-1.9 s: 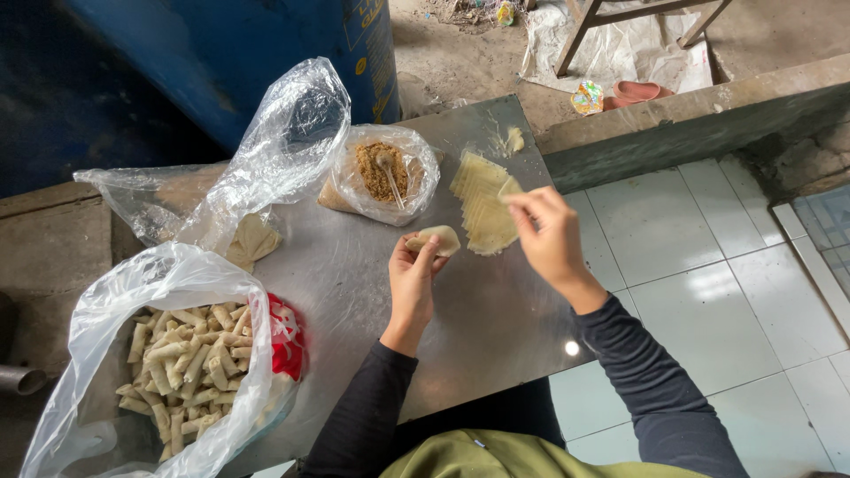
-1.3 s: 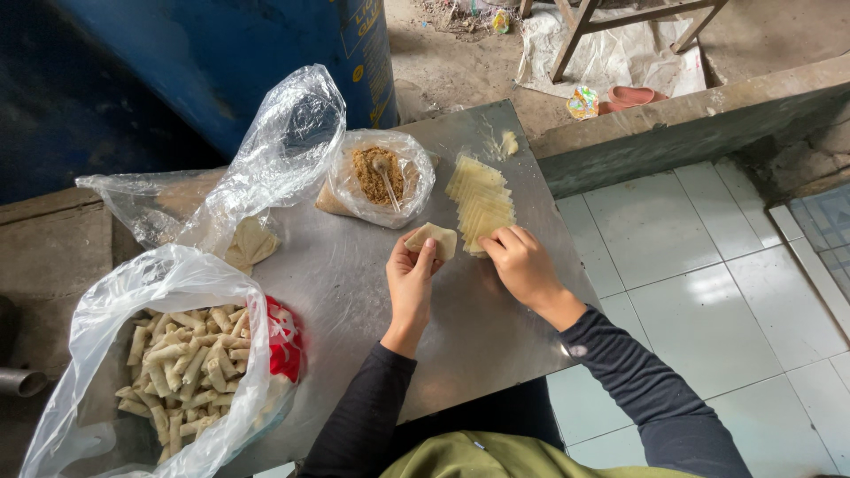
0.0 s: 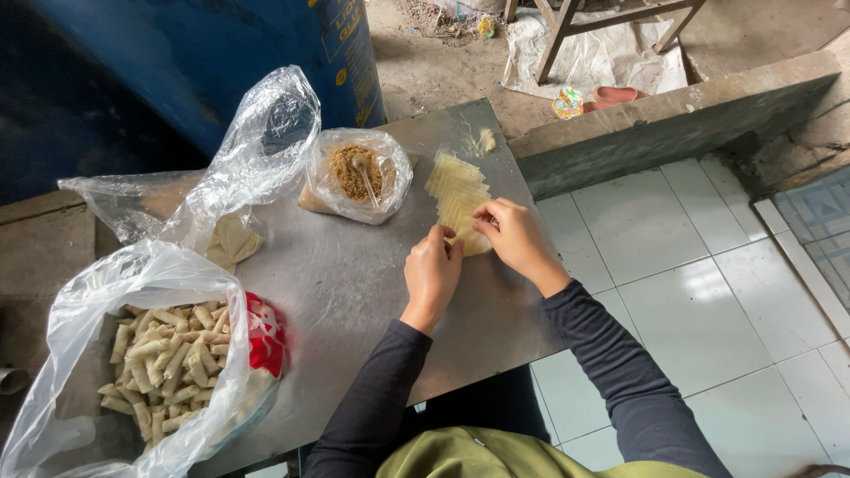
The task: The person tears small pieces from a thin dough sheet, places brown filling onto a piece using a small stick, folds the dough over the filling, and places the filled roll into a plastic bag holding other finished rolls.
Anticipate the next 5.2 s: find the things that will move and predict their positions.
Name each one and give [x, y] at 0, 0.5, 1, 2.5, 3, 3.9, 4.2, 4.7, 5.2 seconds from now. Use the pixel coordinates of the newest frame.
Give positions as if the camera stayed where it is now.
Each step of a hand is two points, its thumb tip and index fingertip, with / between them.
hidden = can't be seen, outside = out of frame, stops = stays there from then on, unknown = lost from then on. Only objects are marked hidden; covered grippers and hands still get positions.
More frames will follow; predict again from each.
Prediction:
left hand: [459, 242]/[449, 237] [461, 244]/[450, 234] [466, 241]/[459, 247] [481, 247]/[433, 195] [488, 247]/[433, 196] stops
right hand: [474, 223]/[477, 214] [521, 171]/[501, 143] [515, 158]/[493, 149] [497, 226]/[463, 219] [499, 216]/[460, 218] [506, 185]/[463, 169] [496, 203]/[461, 190] [493, 194]/[455, 198] [484, 152]/[441, 160]

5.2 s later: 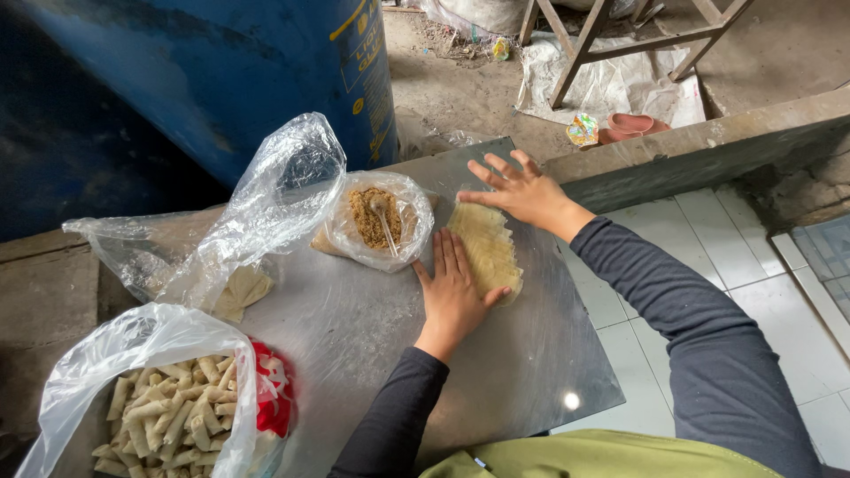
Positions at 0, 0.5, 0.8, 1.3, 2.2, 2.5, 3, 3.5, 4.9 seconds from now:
thin dough wrapper: [495, 272] [495, 272] [495, 272] [495, 272] [495, 272] [495, 272] [495, 272] [495, 272] [414, 296]
left hand: [509, 289]/[450, 235] [508, 289]/[451, 234] [508, 288]/[450, 234] [507, 287]/[450, 234] [507, 287]/[449, 233] [508, 287]/[450, 234] [506, 287]/[450, 233] [499, 287]/[452, 236] [392, 291]/[400, 289]
right hand: [502, 188]/[458, 195] [512, 184]/[508, 175] [521, 211]/[484, 201] [510, 208]/[473, 205] [500, 178]/[457, 178] [499, 209]/[453, 205] [513, 210]/[486, 195] [540, 271]/[497, 266] [425, 299]/[423, 289]

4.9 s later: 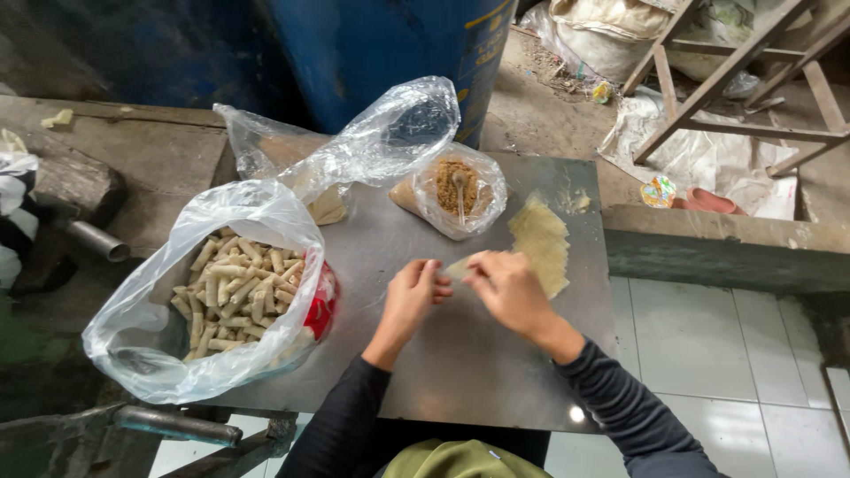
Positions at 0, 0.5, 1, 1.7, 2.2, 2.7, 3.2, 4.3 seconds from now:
small plastic spoon: [460, 194] [459, 190] [485, 187] [489, 236] [454, 301] [462, 311] [482, 185] [467, 289]
thin dough wrapper: [461, 270] [459, 293] [444, 302] stops
left hand: [437, 264]/[444, 266] [437, 287]/[433, 272] [419, 299]/[416, 284] stops
right hand: [468, 277]/[471, 267] [466, 221]/[455, 211] [504, 167]/[500, 171] [536, 225]/[525, 230] [483, 305]/[476, 301] [494, 336]/[480, 326] [511, 171]/[504, 174] [499, 283]/[487, 285]

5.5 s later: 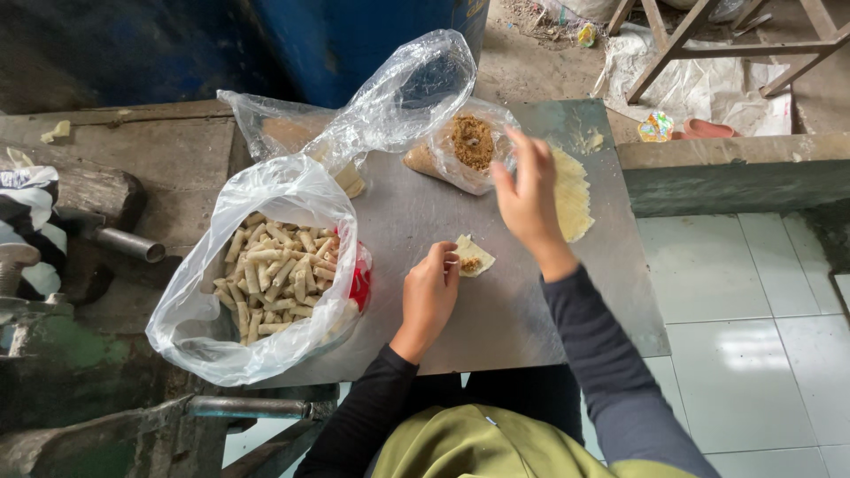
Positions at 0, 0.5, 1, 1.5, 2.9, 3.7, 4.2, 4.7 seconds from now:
thin dough wrapper: [471, 258] [469, 256] [463, 252] [463, 248] [464, 237] [394, 225] hidden hidden
thin dough wrapper: hidden hidden hidden hidden hidden [555, 224] [550, 213] [598, 197]
left hand: [455, 262]/[452, 247] [463, 266]/[460, 266] [458, 271]/[461, 268] [459, 257]/[457, 248] [450, 232]/[437, 218] [394, 235]/[384, 229] [516, 244]/[519, 233] [533, 221]/[527, 219]
right hand: [498, 167]/[509, 138] [489, 261]/[492, 257] [474, 268]/[470, 254] [468, 255]/[465, 250] [468, 227]/[479, 220] [558, 228]/[561, 222] [554, 225]/[555, 223] [611, 183]/[610, 183]

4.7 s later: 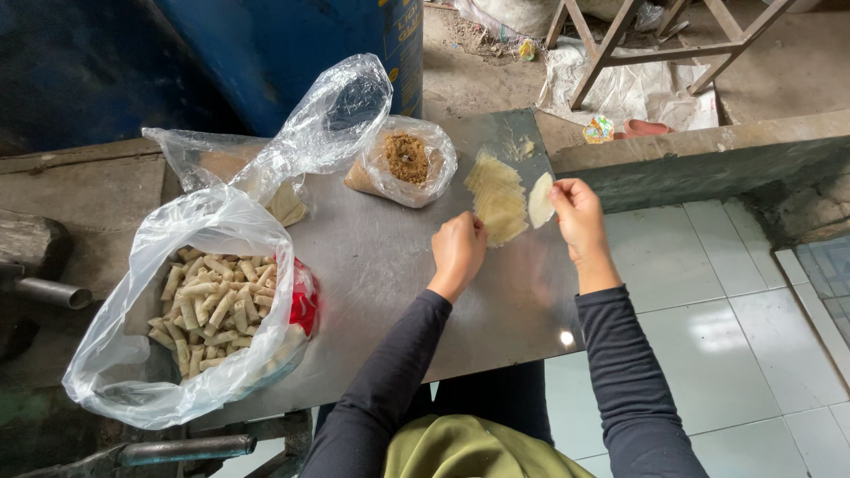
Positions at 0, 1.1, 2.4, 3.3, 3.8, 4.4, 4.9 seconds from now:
small plastic spoon: [406, 155] [411, 153] [451, 186] [450, 284] [435, 283] [437, 158] [415, 165]
thin dough wrapper: [541, 200] [424, 280] stops
thin dough wrapper: [501, 224] [466, 265] stops
left hand: [483, 229]/[477, 227] [400, 287]/[393, 272] [397, 291]/[391, 273] [397, 281]/[392, 269] [392, 281]/[391, 269] [399, 289]/[397, 269] [414, 287]/[408, 283]
right hand: [550, 186]/[549, 186] [418, 138]/[418, 137] [495, 171]/[485, 178] [481, 293]/[470, 291] [464, 282]/[454, 280] [465, 169]/[457, 162] [448, 281]/[456, 267]

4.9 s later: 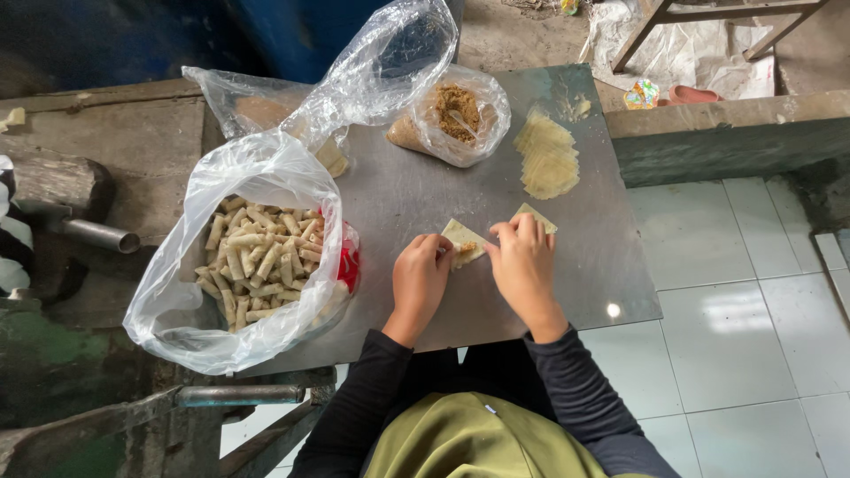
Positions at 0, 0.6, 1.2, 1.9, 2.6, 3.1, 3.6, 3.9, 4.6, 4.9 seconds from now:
small plastic spoon: [461, 125] [461, 125] [461, 125] [461, 125] [461, 125] [461, 125] [461, 125] [460, 120] [484, 112] [505, 132]
thin dough wrapper: [464, 244] [456, 239] [454, 244] [454, 234] [453, 221] [449, 208] hidden hidden hidden hidden
thin dough wrapper: [535, 220] [535, 220] [535, 220] [535, 220] [535, 220] [520, 222] [459, 233] stops
left hand: [451, 251]/[445, 246] [448, 265]/[452, 254] [449, 241]/[446, 233] [449, 241]/[448, 235] [442, 220]/[433, 214] [454, 210]/[446, 202] [268, 233]/[248, 230] [437, 243]/[419, 234] [445, 240]/[436, 239] [443, 243]/[434, 231]
right hand: [486, 246]/[495, 232] [467, 256]/[464, 243] [461, 236]/[460, 231] [462, 244]/[467, 237] [459, 215]/[464, 214] [505, 238]/[516, 229] [462, 192]/[465, 178] [461, 135]/[458, 120] [509, 98]/[496, 103] [541, 124]/[528, 127]

